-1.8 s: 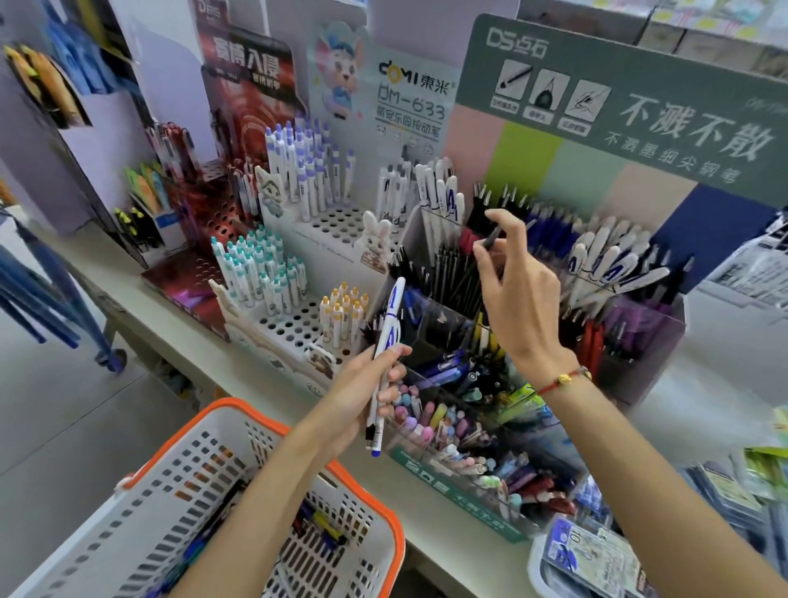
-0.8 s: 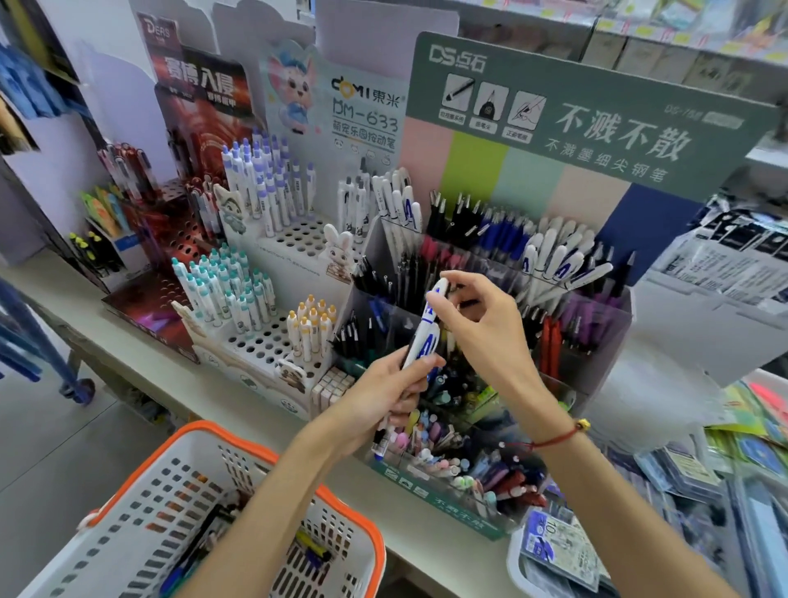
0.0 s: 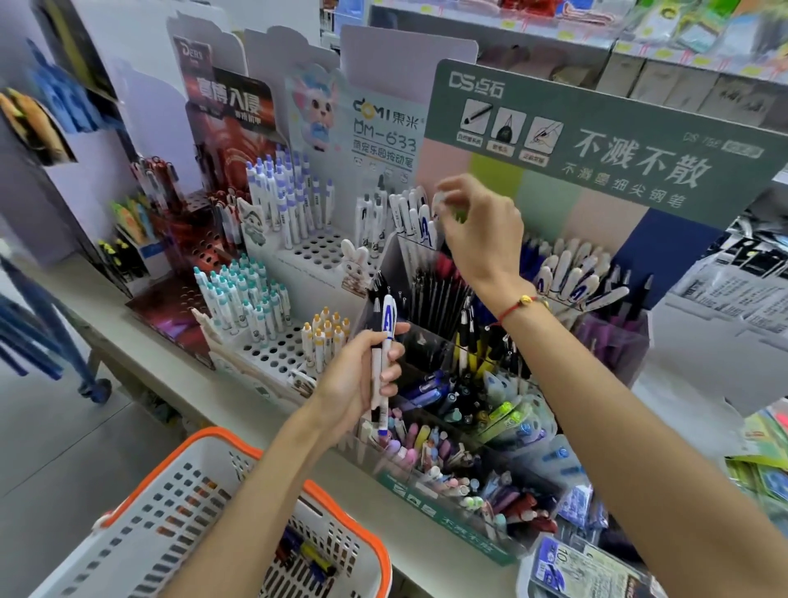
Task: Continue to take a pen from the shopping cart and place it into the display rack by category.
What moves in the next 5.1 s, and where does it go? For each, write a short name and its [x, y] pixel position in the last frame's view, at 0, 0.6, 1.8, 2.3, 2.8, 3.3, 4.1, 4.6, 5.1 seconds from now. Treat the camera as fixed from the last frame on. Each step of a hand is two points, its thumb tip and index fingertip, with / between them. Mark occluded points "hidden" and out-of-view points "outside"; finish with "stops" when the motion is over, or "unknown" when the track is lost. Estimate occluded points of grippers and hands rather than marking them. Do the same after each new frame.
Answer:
white pen with blue markings: [385, 360] [442, 242] hidden hidden hidden hidden hidden hidden hidden
white pen with black grip: [376, 370] [366, 358] [519, 353] hidden hidden hidden hidden hidden hidden
red pen: hidden hidden hidden hidden hidden hidden [216, 579] outside [192, 580]
white pen with black grip: hidden hidden hidden hidden hidden hidden [215, 591] outside [177, 581]
left hand: [385, 333]/[414, 326] [380, 326]/[402, 312] [480, 374]/[488, 347] [471, 388]/[490, 347] [316, 443]/[326, 428] outside outside outside outside
right hand: [441, 197]/[442, 183] [487, 181]/[476, 193] [556, 333]/[555, 312] [541, 355]/[549, 341] [345, 422]/[345, 420] [244, 583]/[261, 529] [242, 596]/[246, 586] outside outside

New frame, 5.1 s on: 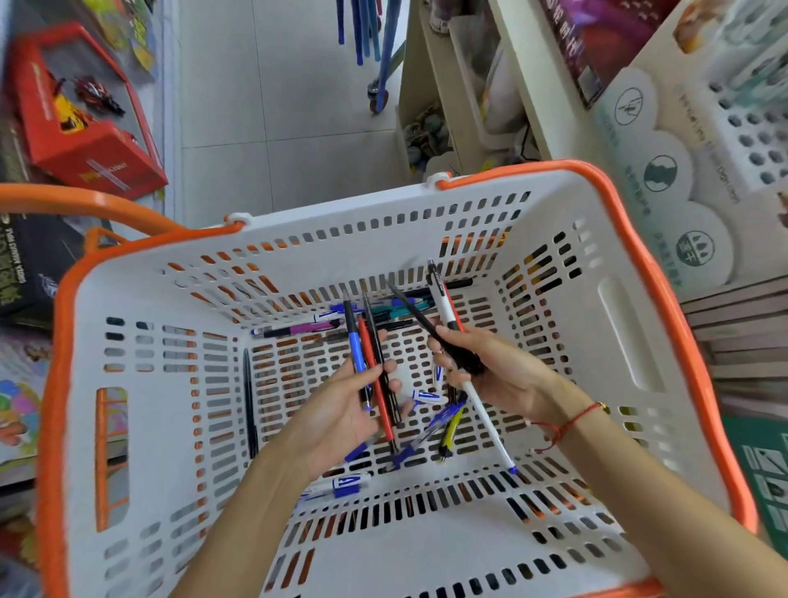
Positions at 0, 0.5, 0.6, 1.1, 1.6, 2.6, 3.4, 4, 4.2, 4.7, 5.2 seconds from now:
blue and black pen: [357, 351] [332, 325] [327, 329] [364, 335] [358, 329] [343, 338] [388, 367] [492, 344] [521, 304] outside outside
red pen: [454, 314] [433, 348] [436, 346] [467, 312] [459, 302] [436, 334] [416, 339] [519, 294] [629, 276] outside outside
red pen: [376, 385] [344, 328] [336, 329] [379, 395] hidden hidden [400, 363] [518, 351] hidden hidden hidden
slim black pen: [379, 360] [360, 349] [361, 360] [387, 393] [370, 404] [355, 375] [358, 452] hidden hidden hidden outside
slim black pen: [436, 333] [403, 365] [397, 364] [401, 412] [380, 426] [349, 430] [348, 477] [407, 471] [481, 444] [707, 435] outside
white pen with blue markings: [483, 413] [458, 440] [454, 439] [437, 388] [381, 339] [363, 375] [384, 441] [451, 446] [512, 398] [757, 401] outside
white pen with black grip: [442, 302] [415, 330] [423, 332] [457, 307] [446, 302] [411, 364] [398, 408] [469, 410] [520, 362] [773, 367] outside
left hand: [390, 365]/[401, 335] [368, 308]/[379, 323] [357, 312]/[372, 326] [393, 347]/[402, 356] [379, 330]/[390, 337] [384, 342]/[378, 359] [414, 381]/[430, 385] [535, 386]/[512, 404] [553, 340]/[555, 350] outside outside
right hand: [433, 331]/[414, 327] [405, 364]/[393, 362] [410, 367]/[401, 363] [435, 326]/[420, 327] [434, 332]/[432, 331] [434, 357]/[428, 370] [413, 373]/[437, 382] [554, 291]/[537, 318] [679, 290]/[628, 314] outside outside

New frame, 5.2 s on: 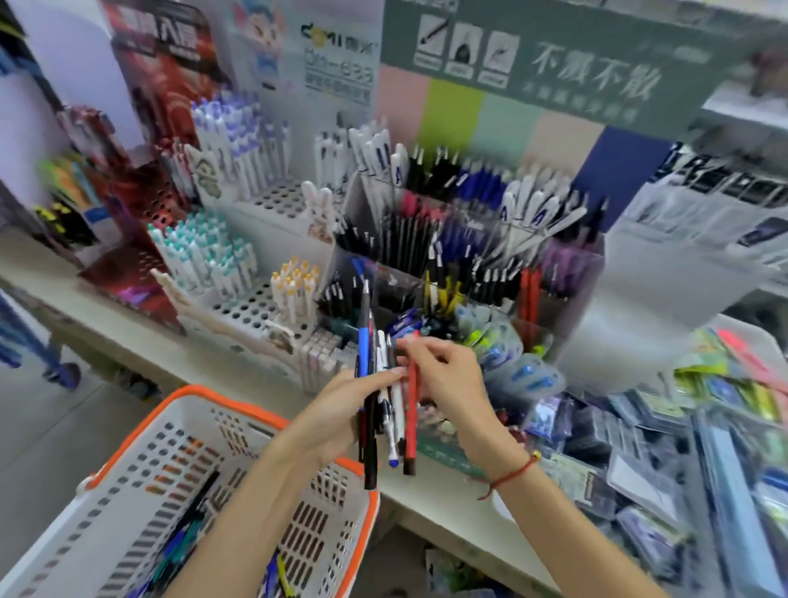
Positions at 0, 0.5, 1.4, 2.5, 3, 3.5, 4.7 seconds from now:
blue and black pen: [363, 349] [404, 351] [411, 339] [403, 317] [411, 306] [385, 293] [335, 282]
red pen: [411, 404] [594, 295] hidden hidden hidden hidden hidden
red pen: hidden hidden [418, 333] [409, 315] [420, 304] hidden [346, 275]
slim black pen: [362, 413] [406, 411] [417, 406] [412, 369] [414, 364] [398, 351] [336, 354]
slim black pen: [371, 432] [411, 435] [419, 430] [418, 399] [416, 397] [403, 381] [334, 384]
white pen with blue markings: [389, 413] [429, 412] [434, 395] [435, 352] [445, 341] [526, 192] hidden
white pen with black grip: [396, 397] [437, 404] [444, 383] [513, 283] hidden hidden hidden
white pen with black grip: [382, 364] [420, 370] [431, 346] [423, 328] [432, 313] [403, 302] [358, 301]
left hand: [405, 373]/[417, 370] [442, 375]/[464, 382] [452, 355]/[465, 350] [441, 329]/[457, 320] [450, 323]/[467, 316] [425, 304]/[433, 295] [364, 282]/[374, 300]
right hand: [405, 334]/[388, 349] [639, 282]/[614, 275] [449, 324]/[450, 331] [513, 262]/[525, 266] [454, 286]/[445, 308] [563, 182]/[572, 163] [359, 245]/[358, 255]

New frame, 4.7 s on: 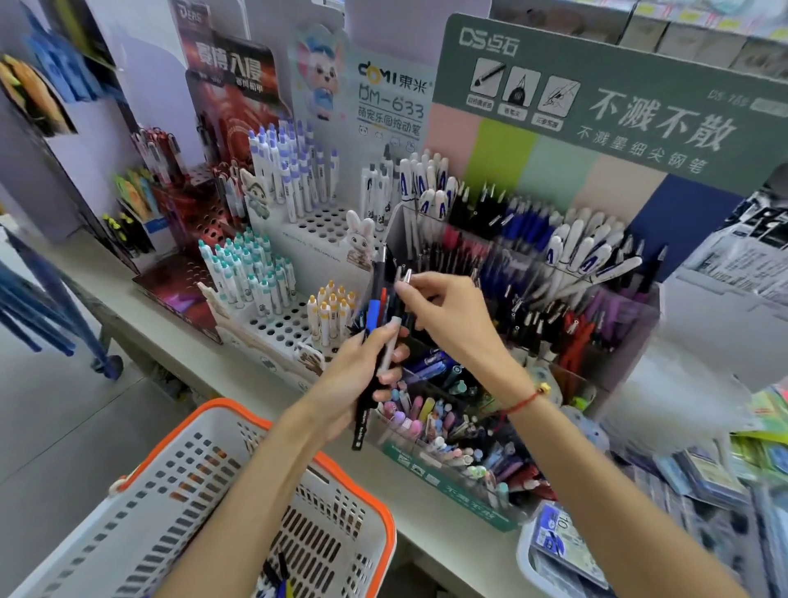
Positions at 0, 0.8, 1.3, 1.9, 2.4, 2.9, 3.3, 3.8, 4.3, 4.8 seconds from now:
blue and black pen: [372, 314] [424, 319] [424, 324] [428, 324] [419, 319] [382, 332] [360, 335] [366, 336] [353, 336] [362, 345]
red pen: [383, 308] [432, 324] [432, 329] [437, 328] [429, 324] [383, 370] [364, 373] [372, 362] [359, 362] [370, 361]
slim black pen: [367, 388] [434, 342] [434, 348] [438, 348] [431, 341] [464, 316] [460, 266] hidden hidden hidden
slim black pen: [362, 419] [412, 414] [412, 420] [416, 418] [414, 407] [391, 387] [371, 386] [375, 393] [498, 259] [461, 277]
white pen with black grip: [393, 335] [600, 286] [581, 301] [542, 331] hidden hidden hidden hidden hidden hidden
left hand: [400, 317]/[409, 336] [432, 324]/[455, 343] [429, 329]/[456, 346] [433, 326]/[460, 343] [433, 327]/[448, 333] [404, 326]/[421, 324] [383, 328]/[397, 325] [385, 331]/[406, 335] [376, 327]/[396, 327] [369, 331]/[409, 334]
right hand: [398, 279]/[396, 288] [634, 266]/[661, 241] [606, 262]/[616, 249] [545, 314]/[543, 306] [534, 292]/[531, 272] [498, 283]/[505, 264] [463, 247]/[471, 224] [423, 277]/[424, 277] [535, 233]/[534, 227] [455, 274]/[460, 259]

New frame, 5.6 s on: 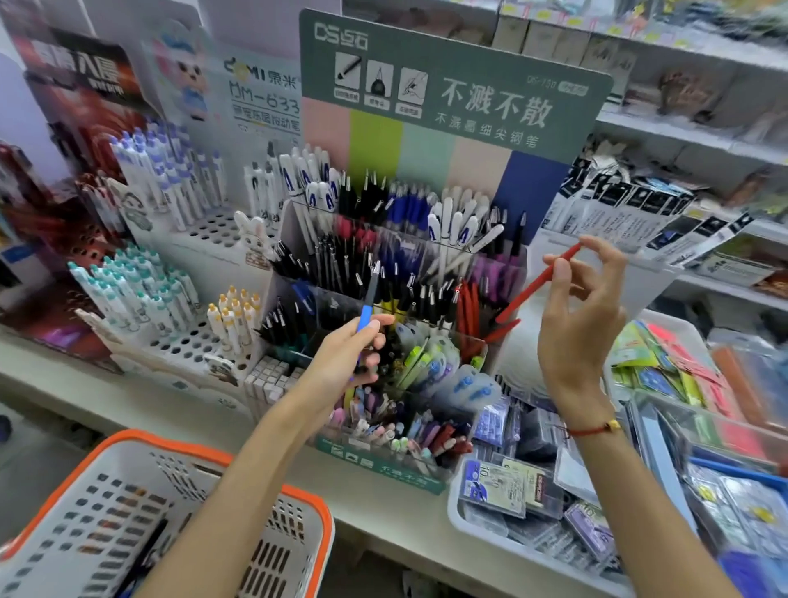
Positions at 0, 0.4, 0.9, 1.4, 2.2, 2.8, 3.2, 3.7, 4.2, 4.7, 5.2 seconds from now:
blue and black pen: [366, 314] [369, 318] [357, 317] [328, 222] hidden hidden hidden hidden hidden hidden hidden
red pen: [537, 284] [486, 311] hidden hidden hidden hidden hidden hidden hidden hidden hidden
white pen with black grip: hidden hidden hidden hidden hidden [376, 296] [386, 286] [459, 272] [448, 279] [450, 271] [443, 278]
left hand: [376, 322]/[397, 320] [368, 315]/[398, 320] [355, 326]/[376, 314] [272, 307]/[275, 247] [274, 322]/[281, 265] [330, 319]/[354, 269] [337, 335]/[358, 292] [421, 307]/[415, 291] [421, 278]/[413, 273] [422, 270]/[418, 267] [417, 264]/[414, 260]
right hand: [563, 258]/[581, 241] [478, 303]/[484, 300] [378, 280]/[375, 262] [351, 198]/[362, 188] [291, 256]/[303, 263] [371, 281]/[370, 260] [382, 258]/[392, 253] [477, 228]/[489, 217] [462, 238]/[461, 236] [466, 219]/[462, 222] [472, 239]/[470, 233]

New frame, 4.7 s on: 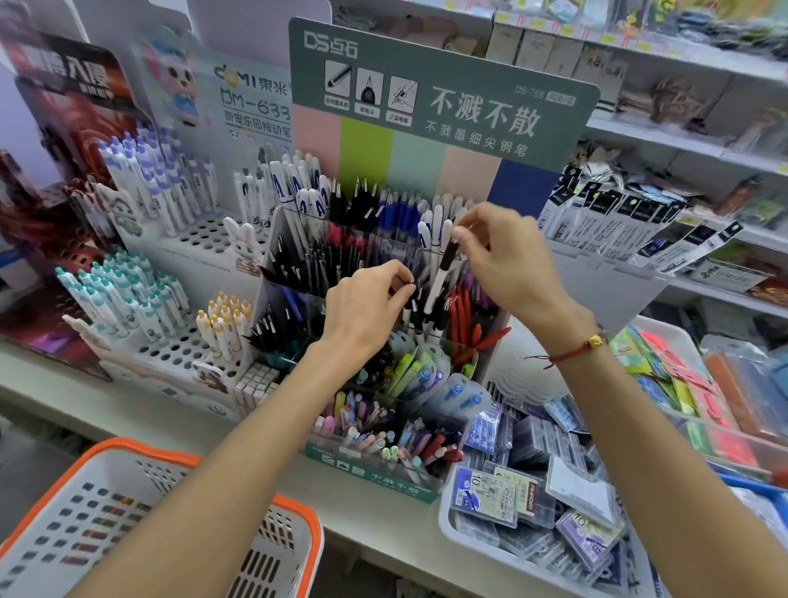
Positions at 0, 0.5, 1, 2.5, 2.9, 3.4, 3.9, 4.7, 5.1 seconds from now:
left hand: [412, 278]/[408, 274] [407, 271]/[404, 267] [407, 262]/[406, 257] [157, 423]/[170, 414] outside outside outside outside outside
right hand: [455, 227]/[452, 230] [461, 247]/[459, 241] [450, 256]/[451, 249] [214, 424]/[207, 421] outside outside outside outside outside

